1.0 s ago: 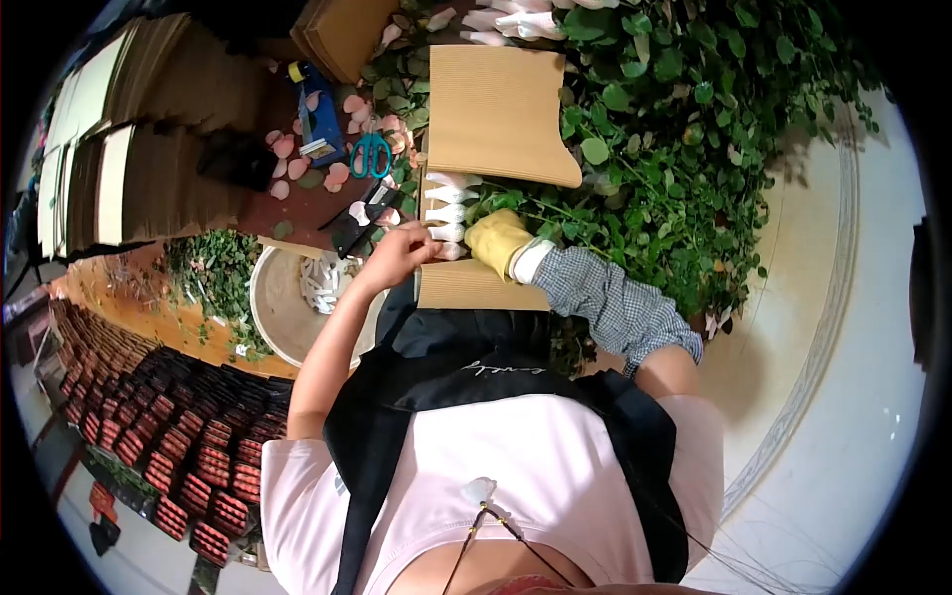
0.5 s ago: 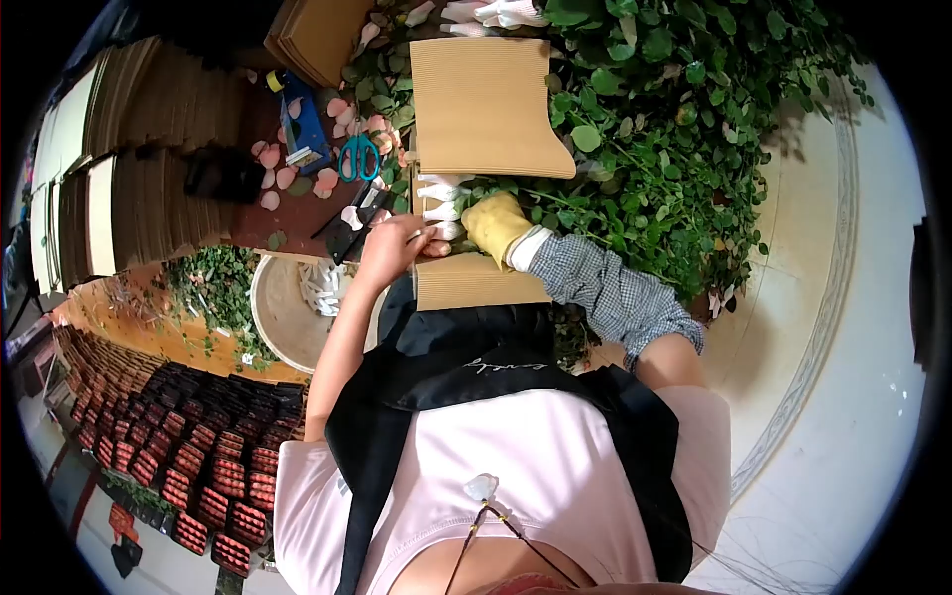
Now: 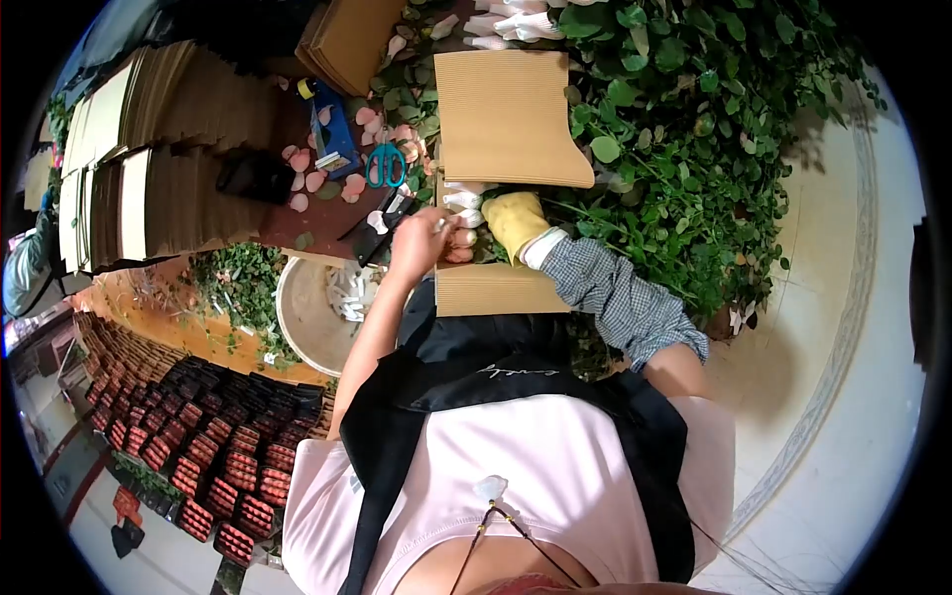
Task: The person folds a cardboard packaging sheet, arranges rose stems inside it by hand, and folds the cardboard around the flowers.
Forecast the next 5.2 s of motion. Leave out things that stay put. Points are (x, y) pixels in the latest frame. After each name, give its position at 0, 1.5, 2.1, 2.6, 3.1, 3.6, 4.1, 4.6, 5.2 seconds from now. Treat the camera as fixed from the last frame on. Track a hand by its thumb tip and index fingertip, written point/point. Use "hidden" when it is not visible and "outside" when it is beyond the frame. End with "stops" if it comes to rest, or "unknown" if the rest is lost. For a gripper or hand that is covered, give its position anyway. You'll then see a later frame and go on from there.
left hand: (453, 223)/(446, 220) (448, 203)/(444, 201) (435, 221)/(420, 206) (469, 220)/(465, 213) (468, 216)/(460, 206) (383, 220)/(375, 216) (456, 251)/(444, 235) (440, 229)/(442, 226) (439, 230)/(442, 220)
right hand: (499, 224)/(503, 225) (496, 192)/(509, 190) (490, 211)/(492, 195) (497, 220)/(486, 197) (496, 222)/(490, 199) (497, 220)/(488, 198) (478, 217)/(485, 216) (490, 240)/(490, 217) (479, 252)/(485, 214)

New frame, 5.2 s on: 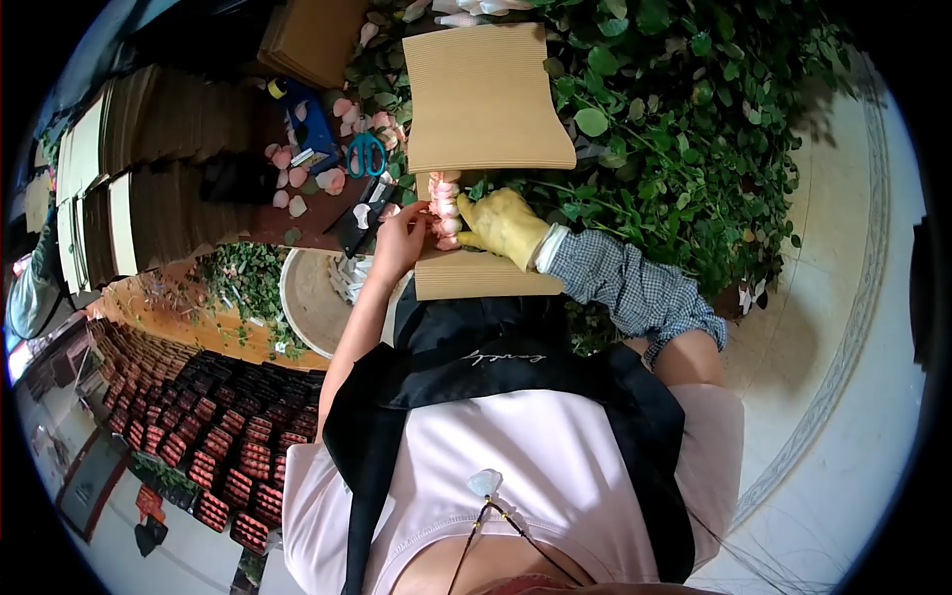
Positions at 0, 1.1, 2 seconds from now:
brown corrugated cardboard sheet: (483, 118) (483, 118) (507, 251)
left hand: (421, 218)/(425, 207) (476, 221)/(466, 212) (484, 235)/(472, 217)
right hand: (462, 238)/(468, 198) (465, 193)/(449, 172) (551, 197)/(516, 168)

